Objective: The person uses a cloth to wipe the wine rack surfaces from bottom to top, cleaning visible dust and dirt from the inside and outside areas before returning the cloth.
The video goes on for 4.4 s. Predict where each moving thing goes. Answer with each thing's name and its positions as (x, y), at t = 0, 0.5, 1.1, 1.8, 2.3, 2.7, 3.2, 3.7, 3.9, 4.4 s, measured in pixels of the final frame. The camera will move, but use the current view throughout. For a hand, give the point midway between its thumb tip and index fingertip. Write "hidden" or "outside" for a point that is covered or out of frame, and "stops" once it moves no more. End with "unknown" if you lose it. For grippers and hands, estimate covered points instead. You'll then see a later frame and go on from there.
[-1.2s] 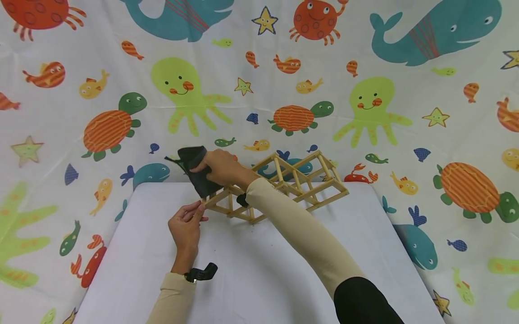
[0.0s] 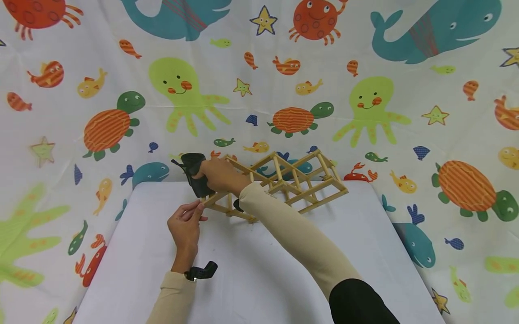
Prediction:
dark folded cloth with green lining: (196, 175) (199, 164) (197, 178) (199, 184) (198, 180) (226, 148) (304, 134) (350, 140) (352, 148) (339, 168)
left hand: (194, 202) (195, 202) (194, 202) (196, 205) (195, 205) (195, 203) (193, 195) (226, 177) stops
right hand: (195, 179) (193, 169) (193, 180) (194, 187) (192, 185) (217, 148) (297, 134) (343, 140) (345, 150) (333, 173)

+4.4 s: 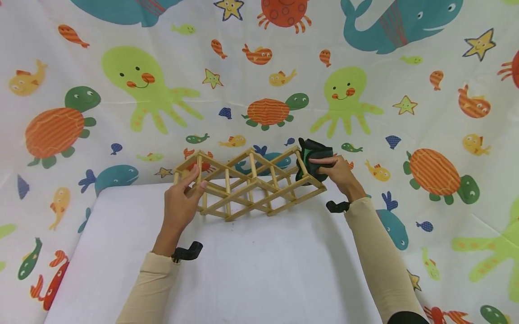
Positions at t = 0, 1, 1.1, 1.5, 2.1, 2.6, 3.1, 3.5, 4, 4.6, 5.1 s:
dark folded cloth with green lining: (315, 161) (312, 165) (325, 159) (329, 142) (284, 158) (283, 150) (283, 158) (314, 139) (316, 167) (297, 184) (295, 182)
right hand: (309, 166) (310, 165) (318, 159) (323, 142) (278, 160) (276, 150) (277, 158) (309, 137) (309, 167) (290, 185) (285, 182)

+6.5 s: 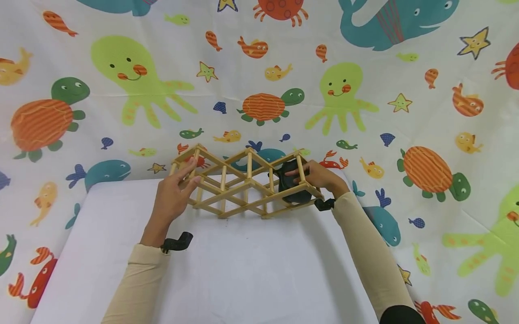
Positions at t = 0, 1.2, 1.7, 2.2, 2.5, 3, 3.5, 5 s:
dark folded cloth with green lining: (294, 181) (332, 145) (273, 160) (282, 150) (277, 155) (272, 162) (276, 158) (238, 156)
right hand: (286, 183) (332, 140) (264, 158) (272, 146) (267, 153) (262, 161) (266, 157) (231, 160)

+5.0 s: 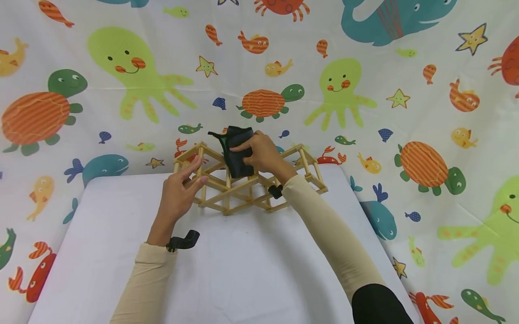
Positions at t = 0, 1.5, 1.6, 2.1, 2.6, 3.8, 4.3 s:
dark folded cloth with green lining: (238, 152) (275, 160) (273, 162) (268, 167) (254, 181) (252, 182) (266, 170)
right hand: (231, 156) (268, 161) (265, 165) (259, 170) (245, 182) (243, 181) (263, 171)

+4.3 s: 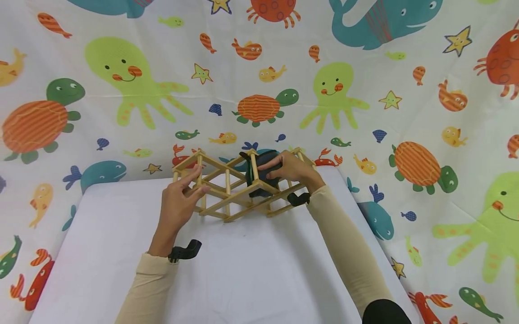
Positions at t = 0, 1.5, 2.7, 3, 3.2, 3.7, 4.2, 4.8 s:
dark folded cloth with green lining: (262, 173) (228, 150) (188, 137) (180, 150) (179, 159) (179, 158) (179, 163) (176, 162)
left hand: (200, 176) (197, 181) (172, 190) (169, 198) stops
right hand: (259, 173) (220, 148) (179, 136) (169, 153) (173, 160) (173, 157) (173, 161) (171, 163)

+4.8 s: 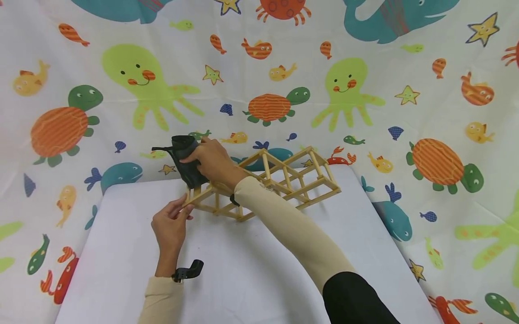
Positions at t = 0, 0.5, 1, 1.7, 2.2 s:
dark folded cloth with green lining: (188, 161) (187, 168) (193, 154) (261, 190) (268, 227)
right hand: (183, 162) (182, 173) (186, 158) (258, 193) (263, 227)

